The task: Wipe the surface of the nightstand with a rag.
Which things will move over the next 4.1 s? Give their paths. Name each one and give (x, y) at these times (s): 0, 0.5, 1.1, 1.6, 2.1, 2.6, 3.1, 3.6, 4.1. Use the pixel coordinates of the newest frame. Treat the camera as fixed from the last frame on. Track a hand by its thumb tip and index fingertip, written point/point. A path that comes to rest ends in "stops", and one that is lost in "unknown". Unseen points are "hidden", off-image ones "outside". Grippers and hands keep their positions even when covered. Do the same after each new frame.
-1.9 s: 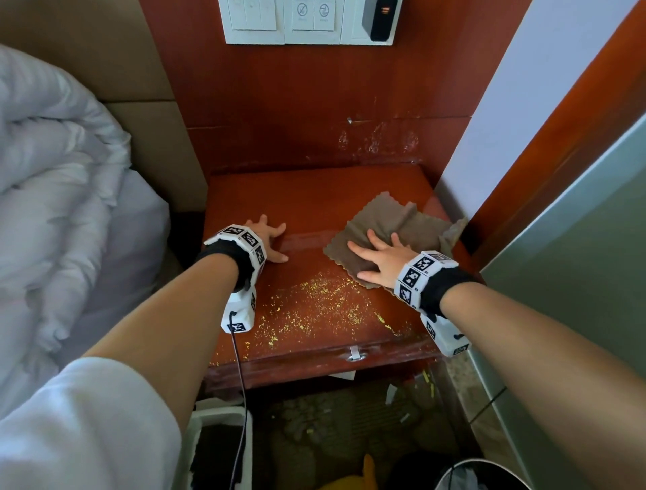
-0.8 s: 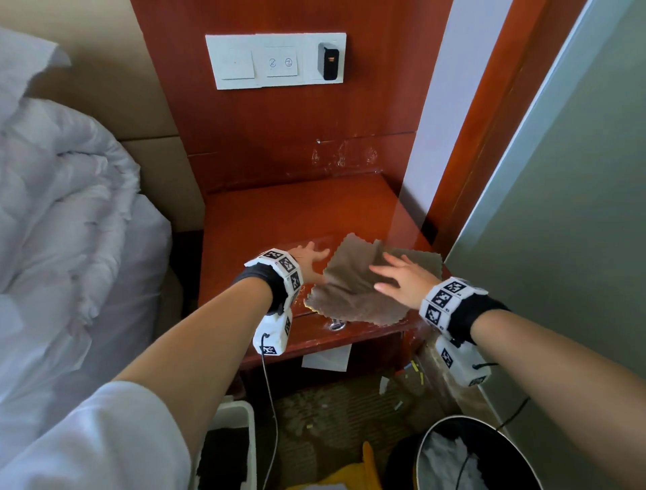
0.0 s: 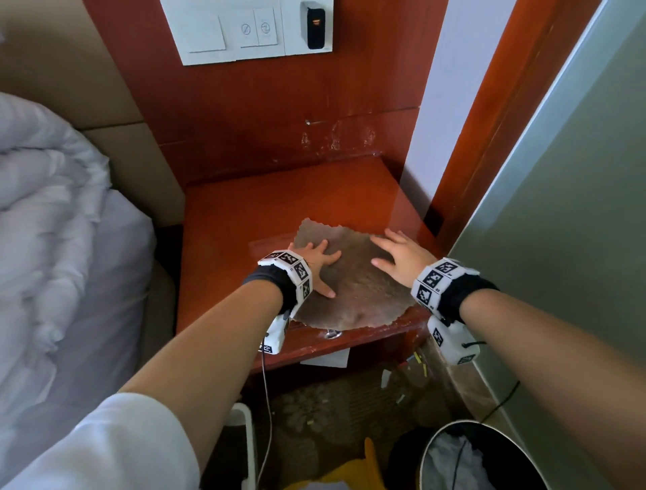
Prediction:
brown cleaning rag: (353, 278) (299, 254) (254, 243) (242, 247) (237, 276) (244, 308) (305, 302) (354, 293) (356, 283)
left hand: (334, 296)/(341, 251) (283, 267)/(276, 228) (249, 257)/(236, 222) (232, 266)/(220, 229) (225, 301)/(211, 258) (235, 344)/(222, 296) (283, 336)/(284, 286) (332, 314)/(321, 266) (262, 292)/(247, 258)
right hand: (373, 257)/(372, 233) (352, 234)/(360, 216) (288, 249)/(280, 220) (276, 258)/(269, 229) (273, 291)/(265, 257) (292, 328)/(280, 291) (354, 323)/(344, 289) (392, 297)/(388, 274) (313, 308)/(304, 277)

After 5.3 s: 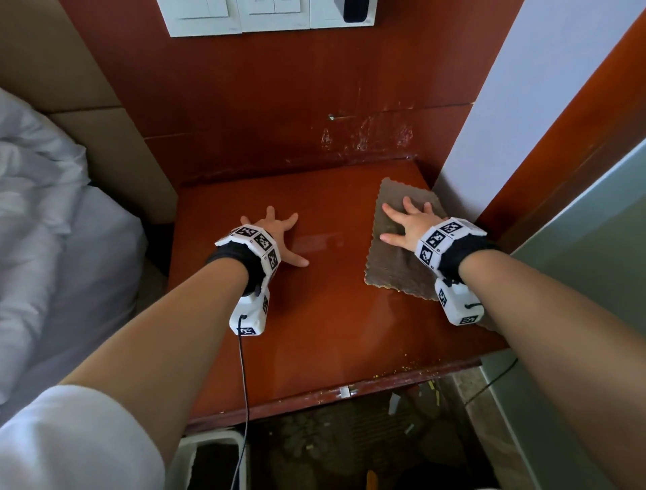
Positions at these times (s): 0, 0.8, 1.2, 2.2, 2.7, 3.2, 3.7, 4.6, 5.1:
brown cleaning rag: (416, 248) (459, 354) (454, 367) (408, 243) (386, 262) (365, 354) (379, 366) (447, 350) (364, 368)
left hand: (307, 264)/(295, 214) (301, 341)/(283, 286) (295, 372)/(275, 316) (287, 284)/(279, 232) (281, 292)/(272, 243) (276, 364)/(263, 319) (335, 397)/(335, 339) (413, 376)/(427, 327) (313, 392)/(323, 340)
right hand: (380, 236)/(383, 206) (429, 365)/(425, 315) (433, 355)/(425, 321) (379, 237)/(366, 212) (352, 279)/(329, 253) (323, 399)/(293, 363) (378, 378)/(366, 335) (467, 358)/(466, 323) (363, 379)/(360, 334)

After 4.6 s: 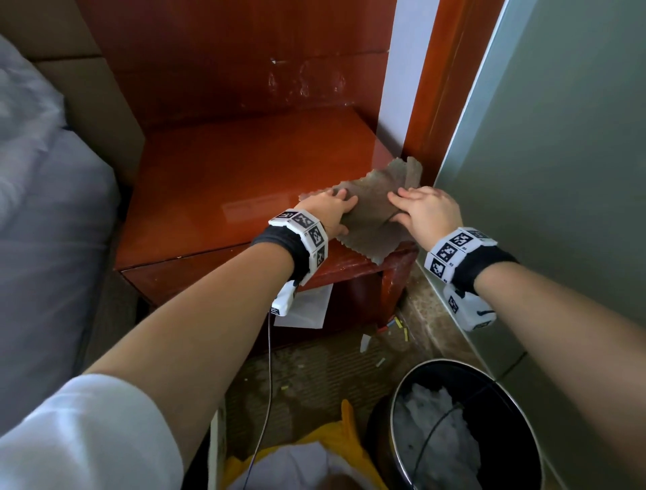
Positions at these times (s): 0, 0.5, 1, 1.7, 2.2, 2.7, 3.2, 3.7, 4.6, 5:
brown cleaning rag: (373, 209) (304, 224) (201, 245) (204, 257) (209, 257) (244, 242) (323, 222) (361, 220) (382, 222) (382, 225)
left hand: (346, 228)/(356, 193) (261, 245)/(269, 207) (134, 270)/(138, 231) (145, 291)/(138, 245) (168, 282)/(172, 230) (230, 259)/(221, 208) (312, 239)/(305, 195) (345, 234)/(345, 189) (278, 262)/(266, 203) (279, 262)/(265, 203)
right hand: (390, 213)/(388, 190) (303, 229)/(299, 199) (184, 257)/(177, 220) (219, 288)/(207, 252) (244, 270)/(224, 223) (282, 244)/(269, 208) (364, 238)/(353, 203) (397, 234)/(395, 198) (375, 235)/(377, 196) (368, 235)/(383, 197)

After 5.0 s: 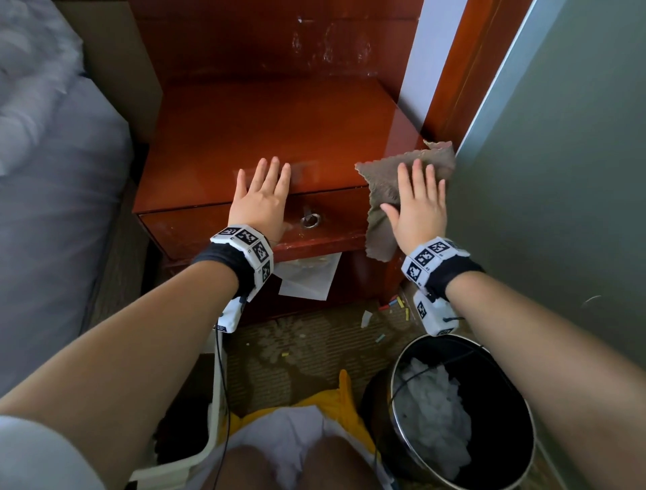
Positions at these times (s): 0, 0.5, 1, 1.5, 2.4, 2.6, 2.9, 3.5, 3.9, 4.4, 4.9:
brown cleaning rag: (399, 194) (392, 203) (359, 215) (393, 209) (317, 264) (268, 263) (243, 253) (181, 243) (201, 263) (231, 243) (179, 238)
left hand: (294, 222)/(284, 161) (293, 222)/(285, 162) (293, 223)/(285, 162) (295, 222)/(285, 162) (231, 253)/(242, 213) (205, 258)/(215, 217) (158, 264)/(157, 217) (125, 275)/(110, 227) (129, 278)/(116, 225) (125, 266)/(115, 202) (97, 263)/(80, 200)
right hand: (384, 203)/(403, 166) (397, 194)/(408, 164) (342, 208)/(342, 180) (378, 201)/(412, 170) (278, 271)/(297, 240) (242, 289)/(252, 248) (227, 289)/(213, 248) (191, 247)/(152, 234) (213, 264)/(172, 254) (246, 239)/(204, 229) (190, 234)/(159, 218)

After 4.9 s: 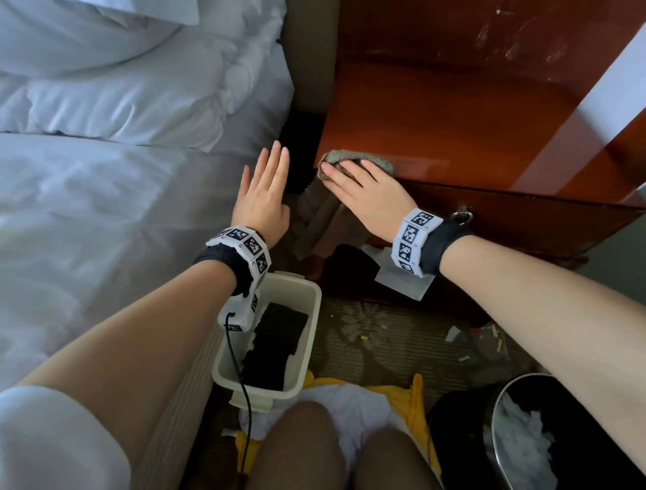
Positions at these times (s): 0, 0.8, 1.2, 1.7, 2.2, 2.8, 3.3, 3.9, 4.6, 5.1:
brown cleaning rag: (341, 200) (473, 221) (588, 235) (542, 263) (504, 263) (541, 270) (465, 264) (350, 253) (327, 234) (366, 218)
left hand: (274, 202)/(281, 146) (410, 190)/(433, 143) (449, 197)/(466, 167) (442, 197)/(461, 169) (441, 199)/(462, 169) (441, 201)/(463, 169) (400, 220)/(425, 178) (299, 217)/(307, 171) (277, 201)/(282, 154) (318, 186)/(324, 129)
right hand: (354, 199)/(328, 177) (514, 230)/(508, 191) (596, 236)/(634, 192) (529, 260)/(583, 236) (458, 271)/(497, 241) (517, 281)/(553, 250) (435, 276)/(453, 239) (356, 259)/(340, 231) (338, 226)/(315, 198) (387, 222)/(383, 174)

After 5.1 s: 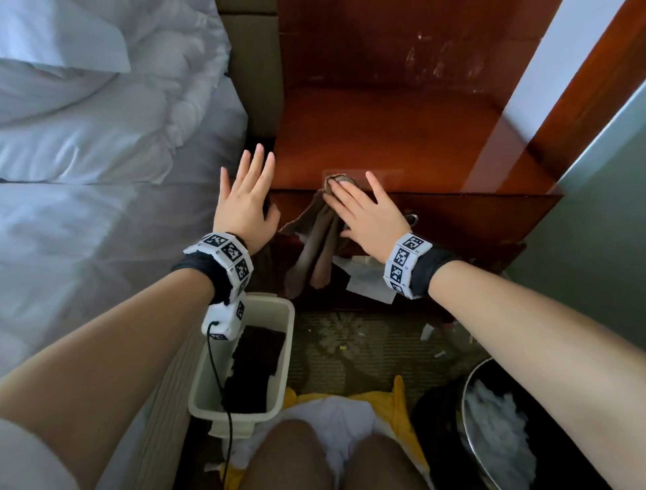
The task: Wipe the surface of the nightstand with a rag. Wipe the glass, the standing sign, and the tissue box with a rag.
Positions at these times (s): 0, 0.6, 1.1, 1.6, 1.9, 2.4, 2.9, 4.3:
brown cleaning rag: (321, 230) (437, 222) (474, 228) (485, 244) (495, 212) (473, 168) hidden (435, 199)
left hand: (270, 205)/(269, 153) (348, 202)/(358, 169) (352, 203)/(359, 175) (354, 198)/(360, 177) (362, 180)/(358, 168) (348, 168)/(345, 142) (259, 115)/(258, 86) outside
right hand: (341, 232)/(331, 188) (462, 196)/(479, 169) (519, 196)/(506, 193) (492, 207)/(501, 215) (505, 173)/(505, 171) (473, 154)/(471, 144) (360, 75)/(366, 61) (62, 205)/(74, 205)

